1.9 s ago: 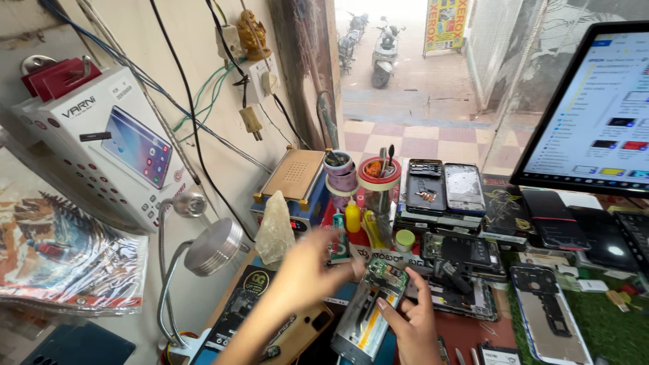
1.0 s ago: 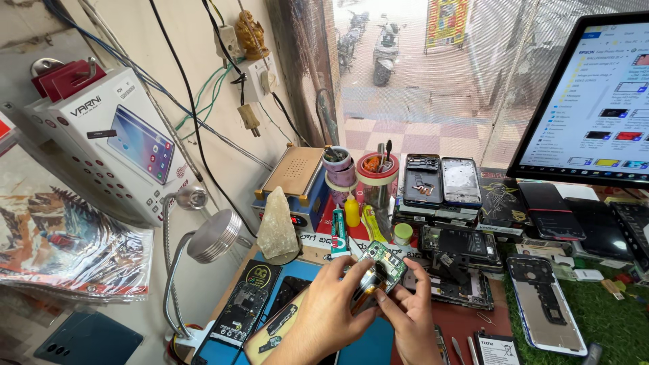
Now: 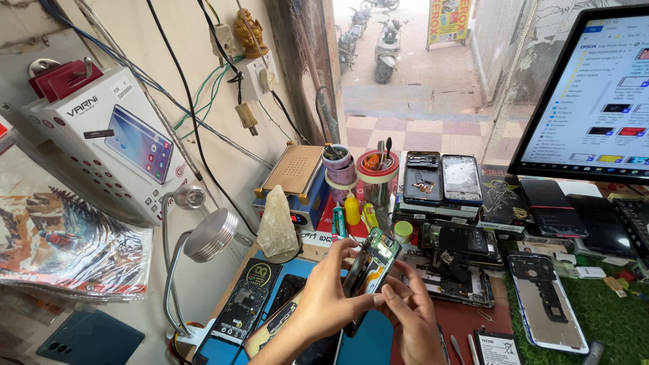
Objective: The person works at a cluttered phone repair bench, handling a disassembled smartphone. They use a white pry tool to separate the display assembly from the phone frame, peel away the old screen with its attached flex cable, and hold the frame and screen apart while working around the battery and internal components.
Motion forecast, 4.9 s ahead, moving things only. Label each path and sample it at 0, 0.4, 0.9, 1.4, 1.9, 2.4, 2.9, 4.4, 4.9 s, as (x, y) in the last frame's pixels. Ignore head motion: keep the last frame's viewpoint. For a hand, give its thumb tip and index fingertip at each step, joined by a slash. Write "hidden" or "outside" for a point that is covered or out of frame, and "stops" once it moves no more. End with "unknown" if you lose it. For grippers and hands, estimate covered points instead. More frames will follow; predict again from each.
opened phone with orange flex cable: (369, 278) (376, 281) (361, 264) (303, 134) (307, 141) (304, 146) (304, 150) (283, 167) (283, 167)
left hand: (377, 300)/(354, 242) (387, 298)/(356, 246) (364, 270)/(339, 239) (326, 122)/(285, 102) (327, 126)/(292, 96) (323, 133)/(297, 104) (325, 139)/(299, 112) (351, 185)/(335, 191) (318, 303)/(302, 297)
right hand: (390, 287)/(395, 260) (396, 293)/(389, 269) (395, 285)/(381, 266) (403, 272)/(386, 264) (386, 238)/(380, 235) (375, 241)/(368, 238) (374, 242)/(368, 240) (380, 249)/(377, 246) outside

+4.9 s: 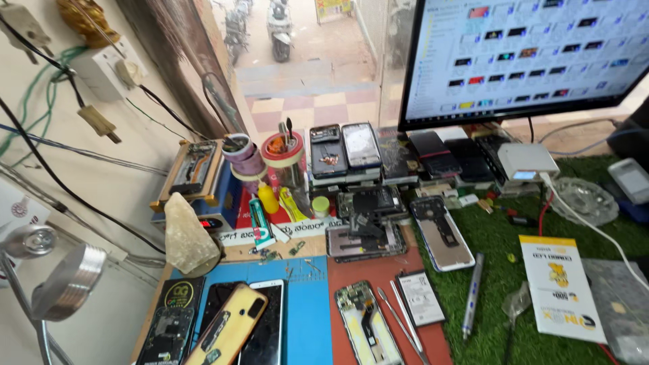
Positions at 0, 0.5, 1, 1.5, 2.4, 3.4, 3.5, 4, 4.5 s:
phone frame with black screen: (367, 324) (367, 324) (367, 324) (367, 324) (368, 351) (352, 350) (342, 344) (335, 357) (347, 349)
white pry tool with blade: (408, 315) (408, 315) (408, 315) (388, 307) (503, 348) (478, 343) (455, 360) outside outside
left hand: (263, 307)/(244, 308) (257, 350)/(248, 343) outside/(328, 326) outside/(331, 325) (381, 361)/(357, 312) (347, 352)/(329, 297) (323, 347)/(324, 297) (302, 326)/(331, 301) (298, 326)/(333, 303)

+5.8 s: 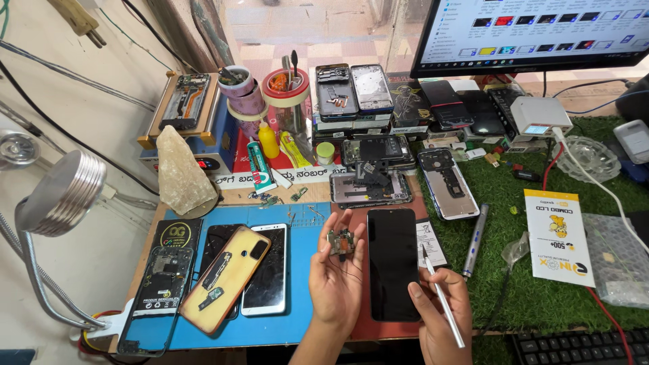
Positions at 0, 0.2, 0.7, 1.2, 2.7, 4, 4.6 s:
phone frame with black screen: (393, 265) (386, 263) (373, 265) stops
white pry tool with blade: (443, 301) (434, 299) (416, 289) (393, 289) (368, 303) (396, 282) (454, 277)
small green circuit board: (341, 243) (334, 244) (317, 256) (319, 263) (346, 255) (319, 249) (406, 250)
left hand: (325, 243)/(334, 213) (314, 245)/(326, 216) (297, 251)/(314, 230) (291, 246)/(321, 235) (331, 246)/(353, 240) (300, 233)/(326, 223) (375, 249)/(386, 228)
right hand: (415, 287)/(428, 277) (406, 285)/(419, 276) (390, 281)/(400, 276) (377, 277)/(388, 273) (350, 290)/(358, 283) (370, 273)/(382, 263) (427, 261)/(440, 257)

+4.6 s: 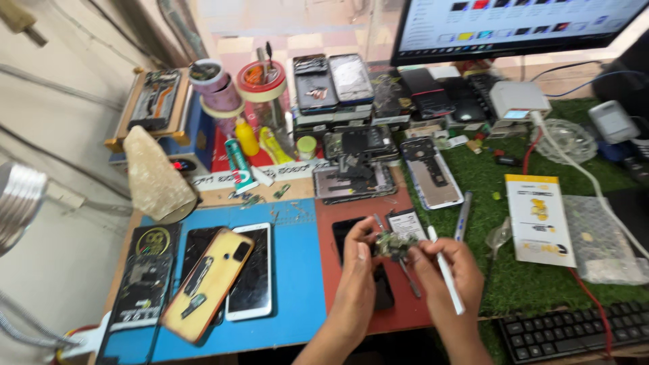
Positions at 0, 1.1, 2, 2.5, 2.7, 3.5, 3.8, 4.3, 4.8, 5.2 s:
phone frame with black screen: (365, 264) (375, 266) (372, 255) (390, 277) (371, 280) (375, 244) (358, 243) (393, 256) (398, 265) (382, 257)
white pry tool with blade: (445, 269) (486, 195) (507, 186) (447, 308) (435, 313) (436, 284) (397, 266) (427, 291) (439, 287) (482, 270)
small green circuit board: (394, 244) (446, 191) stops
left hand: (362, 245)/(373, 223) (382, 273)/(384, 203) (378, 233)/(370, 207) (357, 212)/(363, 183) (346, 213)/(359, 183) (372, 242)/(368, 219) (345, 240)/(359, 211) (378, 254)/(367, 226) (392, 268)/(383, 255) (378, 260)/(370, 248)
right hand: (417, 254)/(429, 248) (468, 189)/(480, 181) (482, 178)/(486, 174) (422, 288)/(410, 285) (397, 306)/(403, 288) (394, 276)/(426, 261) (372, 285)/(386, 252) (391, 272)/(396, 254) (402, 278)/(401, 260) (462, 257)/(454, 235)

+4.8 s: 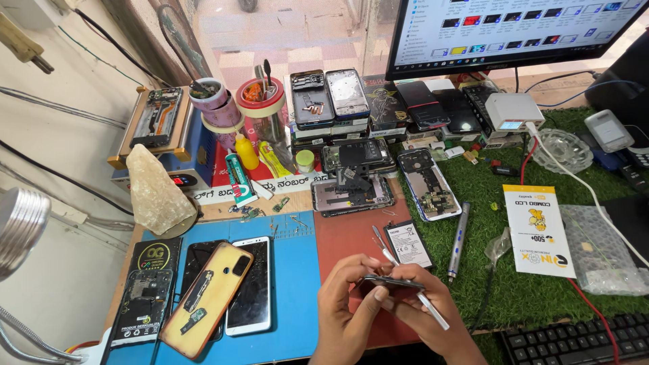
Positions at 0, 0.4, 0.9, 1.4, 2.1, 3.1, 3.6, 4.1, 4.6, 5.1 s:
phone frame with black screen: (390, 284) (372, 275) (375, 281) (376, 281) (377, 281) (381, 296) (383, 300) (382, 313) (385, 311) (383, 301)
white pry tool with blade: (430, 307) (469, 291) (473, 307) (476, 314) (481, 314) (466, 258) (456, 254) (457, 267) (490, 303) (484, 337)
left hand: (380, 289)/(372, 276) (368, 281)/(360, 268) (368, 288)/(363, 276) (367, 288)/(364, 276) (368, 286)/(364, 275) (410, 329)/(351, 279) (406, 307)/(353, 298) (407, 315)/(360, 309) (407, 315)/(362, 308) (413, 309)/(358, 293)
right hand: (393, 298)/(393, 279) (450, 278)/(442, 255) (430, 296)/(429, 282) (431, 299)/(433, 287) (433, 296)/(436, 284) (435, 280)/(428, 263) (433, 273)/(422, 263) (433, 290)/(423, 279) (454, 311)/(450, 299) (444, 327)/(445, 312)

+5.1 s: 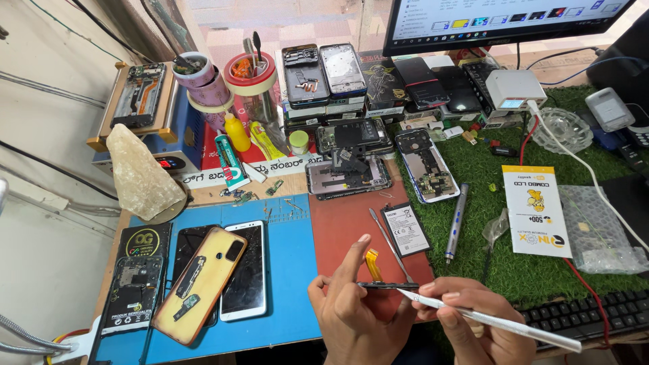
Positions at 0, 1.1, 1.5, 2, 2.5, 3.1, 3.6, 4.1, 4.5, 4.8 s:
phone frame with black screen: (386, 286) (388, 285) (388, 285) (387, 283) (384, 285) (383, 282) (383, 262) (381, 244) stops
white pry tool with blade: (492, 320) (492, 317) (494, 324) (491, 322) (481, 292) (476, 281) (472, 259) (450, 220) (455, 221) (463, 234)
left hand: (417, 293)/(361, 278) (413, 294)/(363, 273) (416, 294)/(363, 276) (412, 294)/(361, 272) (414, 292)/(358, 272) (414, 292)/(363, 259) (419, 267)/(364, 238) (404, 249)/(353, 226) stops
right hand: (449, 311)/(451, 295) (447, 306)/(452, 291) (448, 310)/(453, 293) (446, 308)/(450, 293) (451, 294)/(447, 282) (452, 281)/(446, 273) (446, 263)/(439, 254) (435, 225)/(425, 224) (440, 226)/(428, 223) (435, 236)/(429, 230)

